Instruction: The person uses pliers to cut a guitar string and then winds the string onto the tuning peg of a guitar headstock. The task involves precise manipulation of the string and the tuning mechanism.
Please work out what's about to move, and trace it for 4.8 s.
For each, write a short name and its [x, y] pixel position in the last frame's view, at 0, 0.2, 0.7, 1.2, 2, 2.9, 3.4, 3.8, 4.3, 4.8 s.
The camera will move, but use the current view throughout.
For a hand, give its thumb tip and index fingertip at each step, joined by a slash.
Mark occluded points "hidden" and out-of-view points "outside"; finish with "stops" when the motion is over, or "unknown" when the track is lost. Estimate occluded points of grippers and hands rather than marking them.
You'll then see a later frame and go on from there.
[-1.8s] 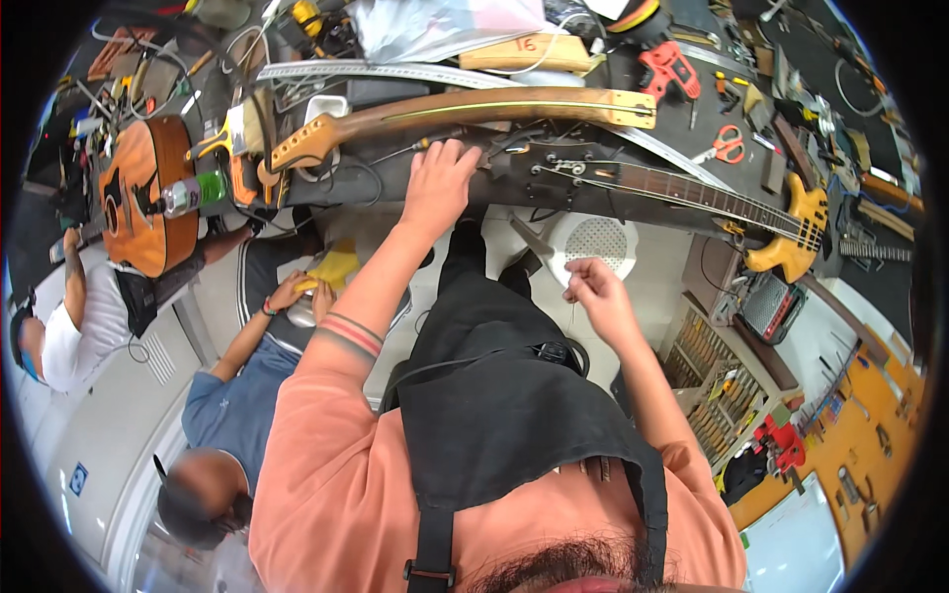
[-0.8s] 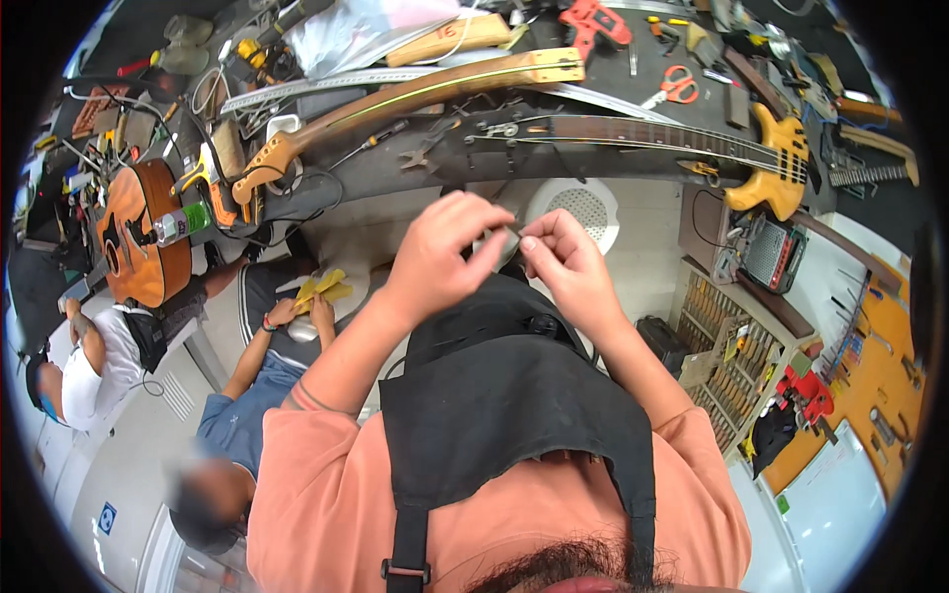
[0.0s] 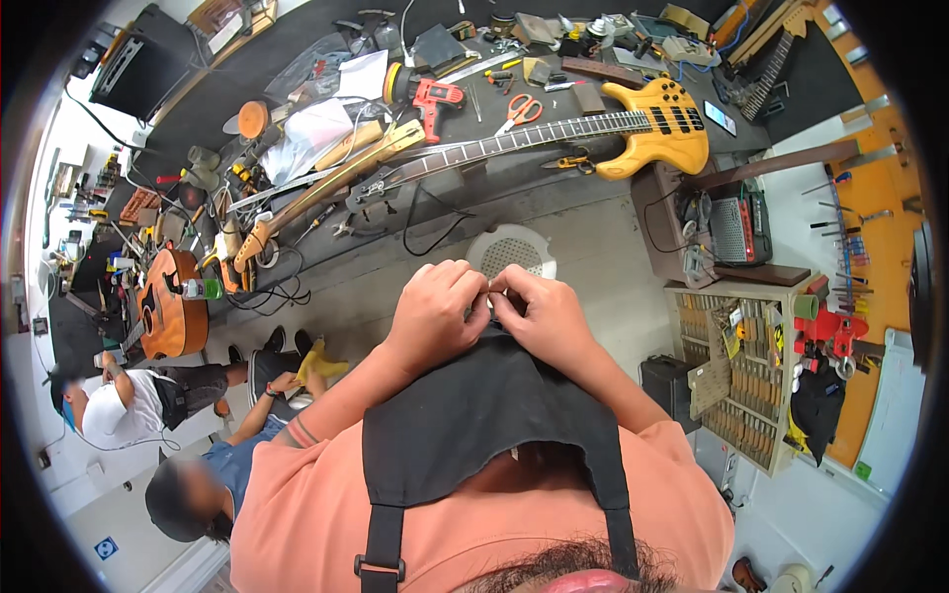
grey-handled pliers: [351, 225] [351, 225] [351, 225] [354, 231] [407, 355] [390, 352] [412, 341] [412, 343] [414, 354] [420, 356]
short thin metal string piece: [489, 298] [506, 297] hidden hidden hidden [419, 337] [428, 322] [429, 329] [432, 341] [434, 340]
left hand: [478, 299]/[476, 293] [493, 299]/[491, 288] [438, 289]/[436, 279] [376, 228]/[381, 238] [412, 350]/[424, 329] [420, 360]/[404, 313] [437, 339]/[414, 311] [437, 344]/[415, 315] [443, 341]/[415, 325] [447, 341]/[419, 331]
right hand: [498, 298]/[504, 293] [518, 298]/[524, 292] [471, 282]/[485, 285] [478, 270]/[483, 265] [509, 289]/[507, 286] [424, 320]/[421, 316] [442, 324]/[441, 313] [442, 330]/[439, 322] [445, 339]/[439, 337] [445, 343]/[438, 330]

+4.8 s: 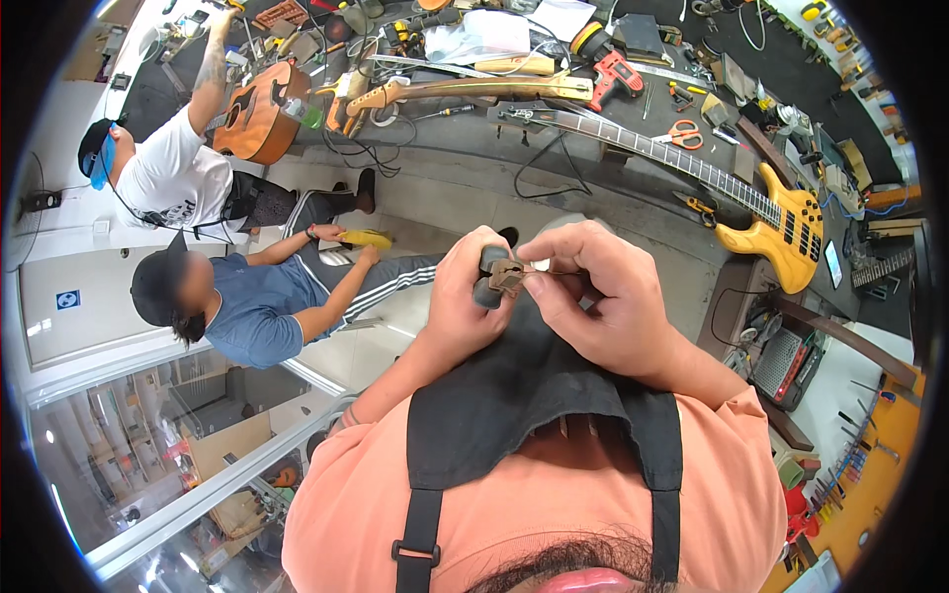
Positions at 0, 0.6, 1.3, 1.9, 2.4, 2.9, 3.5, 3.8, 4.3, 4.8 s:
grey-handled pliers: [500, 276] [505, 274] [508, 284] [520, 318] [523, 319] [518, 286] [520, 280] [530, 290] stops
short thin metal string piece: [531, 268] [535, 277] [538, 282] [547, 318] [548, 329] [550, 291] [545, 286] [558, 290] [568, 289] [571, 286]
left hand: [522, 280]/[507, 255] [525, 280]/[512, 250] [520, 289]/[514, 264] [528, 329]/[536, 311] [538, 324]/[541, 303] [528, 285]/[525, 260] [531, 283]/[527, 254] [550, 303]/[550, 272] [569, 308]/[560, 284] [571, 317]/[553, 297]
right hand: [537, 278]/[541, 262] [547, 282]/[549, 276] [551, 290]/[551, 273] [563, 319]/[565, 306] [569, 327]/[569, 318] [569, 299]/[573, 293] [568, 300]/[565, 283] [577, 297]/[579, 285] [588, 298]/[596, 289] [588, 289]/[597, 282]

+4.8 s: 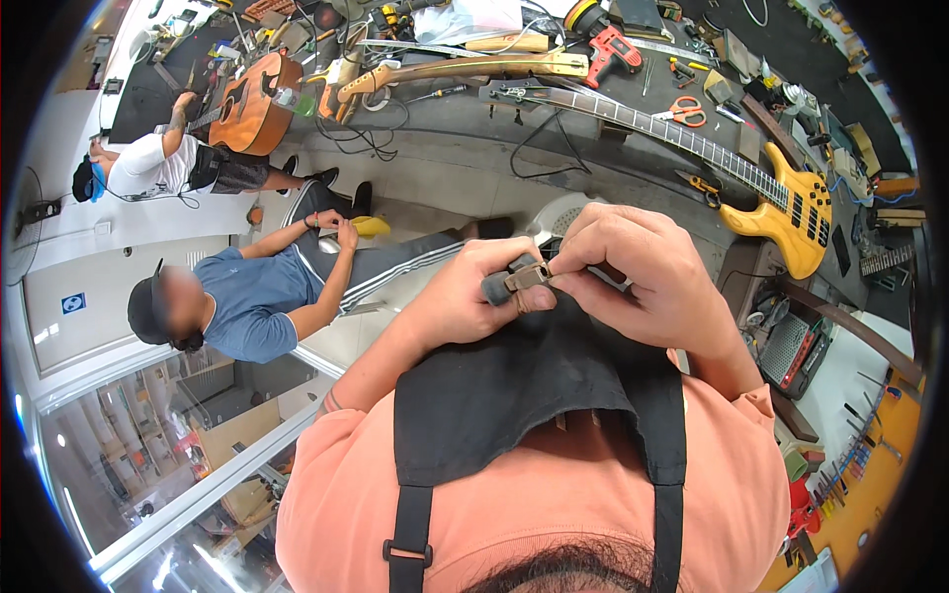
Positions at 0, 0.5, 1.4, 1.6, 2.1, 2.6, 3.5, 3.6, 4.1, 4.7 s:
grey-handled pliers: [519, 279] [521, 294] [517, 238] [513, 235] [514, 235] [515, 237] [518, 245] stops
short thin metal string piece: [550, 273] [555, 293] [557, 251] [555, 252] [559, 256] [559, 260] [559, 265] [559, 265] [559, 264] [562, 272]
left hand: [558, 305]/[539, 283] [554, 330]/[544, 303] [532, 216]/[512, 186] [532, 213]/[511, 187] [533, 215]/[514, 192] [529, 224]/[515, 196] [537, 241]/[529, 213] [536, 242]/[529, 213] [533, 229]/[518, 208] [543, 227]/[527, 193]
right hand: [571, 276]/[578, 269] [574, 290]/[580, 276] [570, 261]/[581, 244] [570, 264]/[583, 250] [577, 262]/[590, 256] [578, 264]/[589, 254] [574, 266]/[582, 253] [574, 266]/[582, 253] [575, 267]/[592, 265] [575, 275]/[591, 273]

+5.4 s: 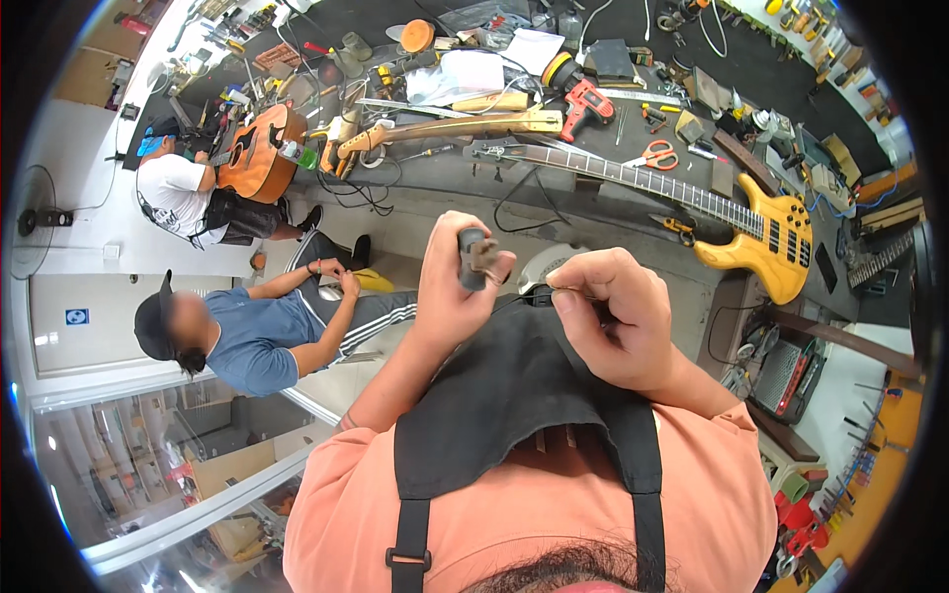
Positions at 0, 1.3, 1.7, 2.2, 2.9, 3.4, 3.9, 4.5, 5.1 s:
yellow bass guitar: [672, 190] [672, 190] [672, 190] [658, 192] [707, 242] [747, 319] [743, 333] [715, 324] [714, 312]
short thin metal string piece: [544, 289] hidden [481, 140] [454, 125] [519, 82] hidden hidden hidden hidden
left hand: [507, 256]/[485, 233] [499, 142]/[510, 123] [463, 148]/[461, 137] [433, 140]/[428, 134] [486, 91]/[471, 73] [729, 278]/[740, 262] [704, 309]/[723, 287] [699, 335]/[739, 320] [701, 353]/[723, 329]
right hand: [561, 294]/[565, 278] [564, 147]/[559, 151] [513, 134]/[509, 139] [551, 161]/[545, 168] [661, 219]/[645, 182] [755, 350]/[753, 313] [748, 371]/[748, 335] [748, 368]/[749, 335] [745, 373]/[741, 344]

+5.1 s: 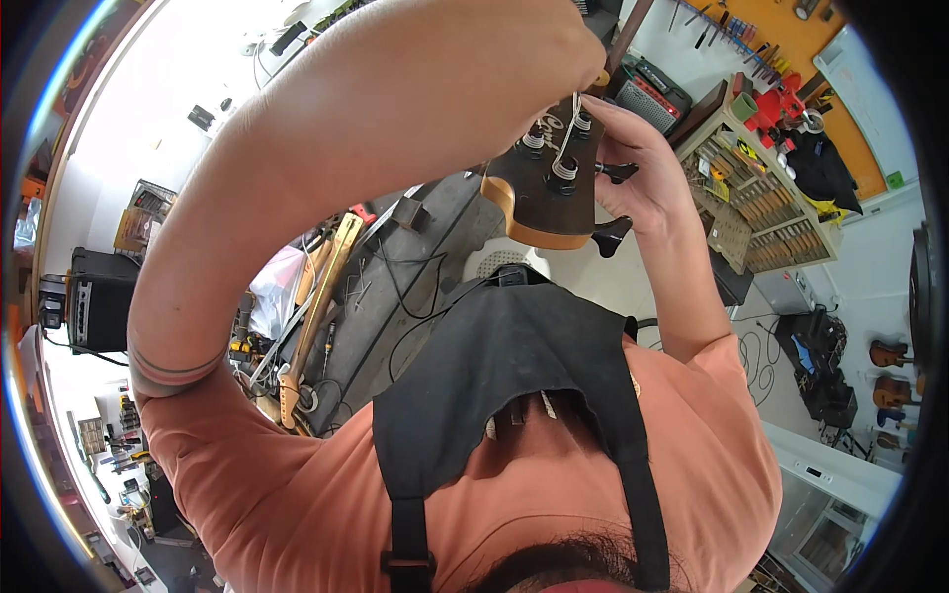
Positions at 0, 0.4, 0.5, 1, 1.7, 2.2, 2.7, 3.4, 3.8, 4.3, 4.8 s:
yellow bass guitar: [560, 141] [562, 136] [568, 136] [562, 169] [557, 152] [576, 141] [556, 157] [571, 168] [567, 152] [563, 129] [566, 119]
left hand: [547, 103]/[536, 86] [541, 98]/[522, 93] [535, 106]/[528, 95] [508, 134]/[519, 117] [491, 102]/[497, 82] [488, 94]/[513, 69] [495, 131]/[511, 96] [496, 148]/[512, 109] [489, 118]/[494, 97] [473, 75]/[477, 65] [471, 43]/[490, 42]
right hand: [600, 105]/[576, 103] [599, 104]/[573, 102] [599, 104]/[577, 102] [589, 106]/[571, 107] [586, 100]/[566, 103] [591, 101]/[567, 102] [582, 98]/[559, 101] [584, 99]/[564, 104] [577, 93]/[555, 98] [577, 96]/[553, 100] [583, 98]/[557, 103]

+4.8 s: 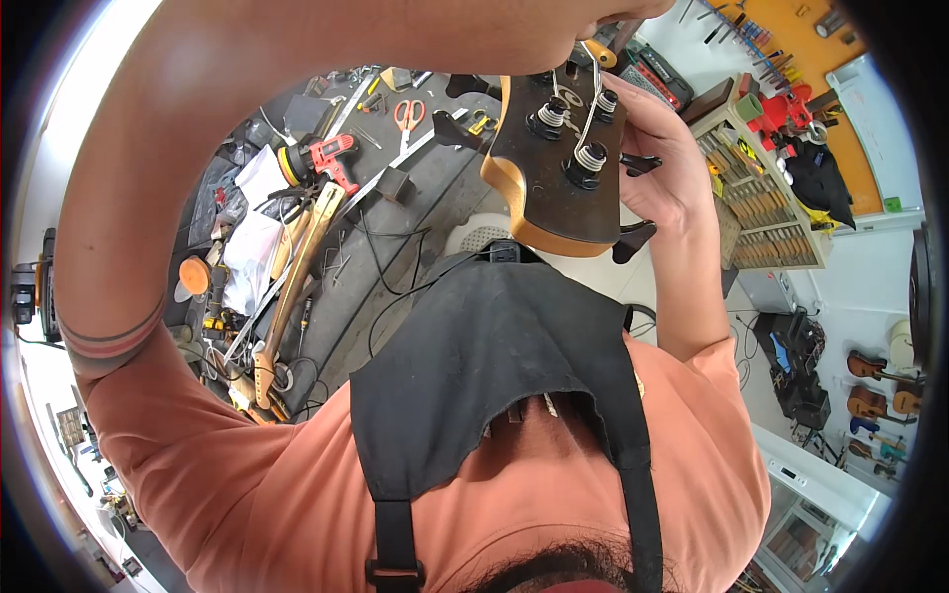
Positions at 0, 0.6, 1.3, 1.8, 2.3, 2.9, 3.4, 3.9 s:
yellow bass guitar: [571, 96] [566, 101] [587, 124] [578, 136] [593, 181] [591, 136] [590, 192] [590, 230]
left hand: outside [492, 35]/[557, 9] [539, 69]/[563, 42] [536, 63]/[579, 34] [556, 66]/[581, 46] [579, 25]/[604, 11] [576, 74]/[598, 48] [547, 123]/[567, 88]
right hand: [610, 77]/[579, 78] [616, 76]/[570, 76] [629, 76]/[583, 68] [633, 74]/[584, 69] [632, 82]/[578, 71] [632, 86]/[578, 75] [632, 84]/[579, 74] [628, 79]/[574, 72]

